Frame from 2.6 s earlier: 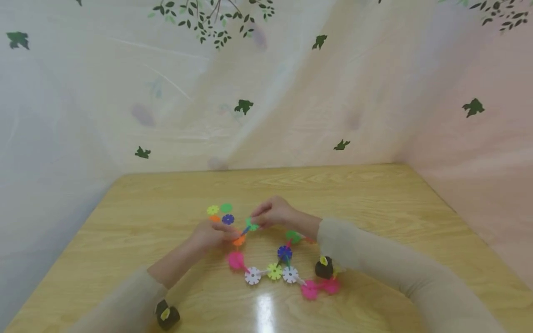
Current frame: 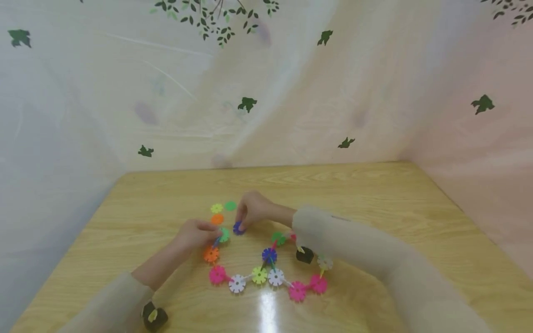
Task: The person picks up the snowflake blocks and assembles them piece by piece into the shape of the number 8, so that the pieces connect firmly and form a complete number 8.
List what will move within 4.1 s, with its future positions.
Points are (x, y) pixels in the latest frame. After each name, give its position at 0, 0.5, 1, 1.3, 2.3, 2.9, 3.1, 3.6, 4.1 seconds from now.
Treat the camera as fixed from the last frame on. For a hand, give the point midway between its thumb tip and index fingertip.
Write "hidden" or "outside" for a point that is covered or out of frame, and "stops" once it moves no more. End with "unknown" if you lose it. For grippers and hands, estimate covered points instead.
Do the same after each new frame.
blue snowflake block: (238, 228) (233, 230) (231, 228) (231, 228) (227, 232) (226, 236) stops
orange snowflake block: (217, 218) (217, 218) (217, 218) (217, 218) (217, 218) (219, 221) (226, 224) (237, 223) (241, 230)
left hand: (221, 233) (220, 233) (221, 232) (221, 232) (220, 238) (218, 243) stops
right hand: (240, 226) (237, 229) (236, 228) (235, 228) (232, 228) (222, 224) (227, 226) (240, 225) (240, 226)

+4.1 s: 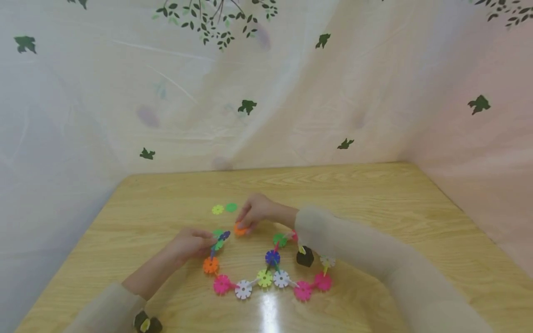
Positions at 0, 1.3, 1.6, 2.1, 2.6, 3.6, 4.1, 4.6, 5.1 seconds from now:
blue snowflake block: (225, 236) (226, 236) (228, 238) (228, 234) (226, 239) (206, 251) stops
orange snowflake block: (241, 230) (237, 233) (237, 236) (237, 228) (235, 233) (215, 242) stops
left hand: (218, 242) (218, 240) (220, 241) (221, 240) (226, 229) (214, 243) stops
right hand: (240, 226) (236, 229) (236, 230) (239, 224) (238, 229) (221, 230) (227, 234) stops

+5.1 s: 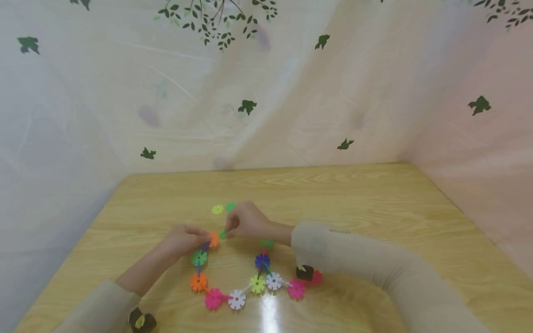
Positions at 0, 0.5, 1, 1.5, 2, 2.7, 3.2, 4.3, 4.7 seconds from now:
light green snowflake block: (230, 207) (230, 207) (230, 207) (230, 207) (231, 207) (236, 217) (242, 224) (233, 233) (233, 234)
right hand: (228, 235) (227, 234) (230, 231) (235, 225) (234, 209) (241, 217) (244, 223) (236, 232) (237, 233)

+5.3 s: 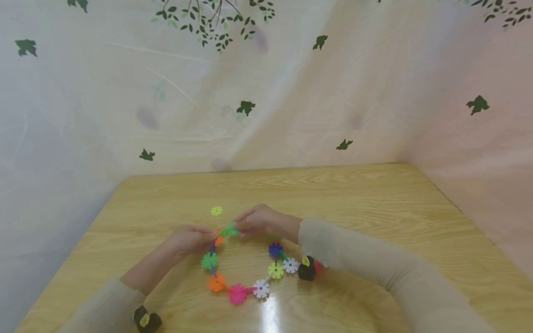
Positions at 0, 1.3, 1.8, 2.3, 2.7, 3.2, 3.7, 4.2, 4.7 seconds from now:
orange snowflake block: (219, 240) (218, 258) stops
green snowflake block: (225, 233) (225, 247) stops
light green snowflake block: (232, 229) (233, 242) stops
yellow snowflake block: (217, 211) (217, 211) (217, 211) (217, 211) (231, 220) (235, 221) (239, 225) (241, 237) (238, 237)
left hand: (219, 239) (232, 239) stops
right hand: (235, 225) (237, 234) (229, 210) (218, 214) (236, 215) (239, 218) (241, 224) (244, 235) (242, 237)

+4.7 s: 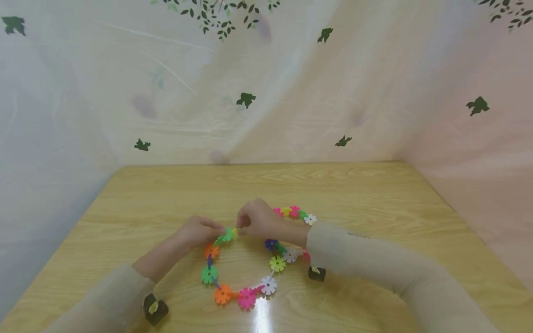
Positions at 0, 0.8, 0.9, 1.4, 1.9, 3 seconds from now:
orange snowflake block: (212, 252) (216, 249) (217, 249) (218, 249) (219, 249) (232, 249)
green snowflake block: (218, 241) (223, 238) (224, 238) (226, 239) (228, 239) (241, 240)
light green snowflake block: (227, 235) (231, 233) (232, 233) (235, 235) (236, 236) (248, 239)
yellow snowflake block: (236, 232) (237, 228) (238, 229) (243, 230) (246, 232) (259, 236)
left hand: (226, 233) (229, 229) (229, 230) (235, 230) (237, 231) (252, 233)
right hand: (240, 232) (241, 230) (241, 229) (248, 230) (279, 234) (271, 232)

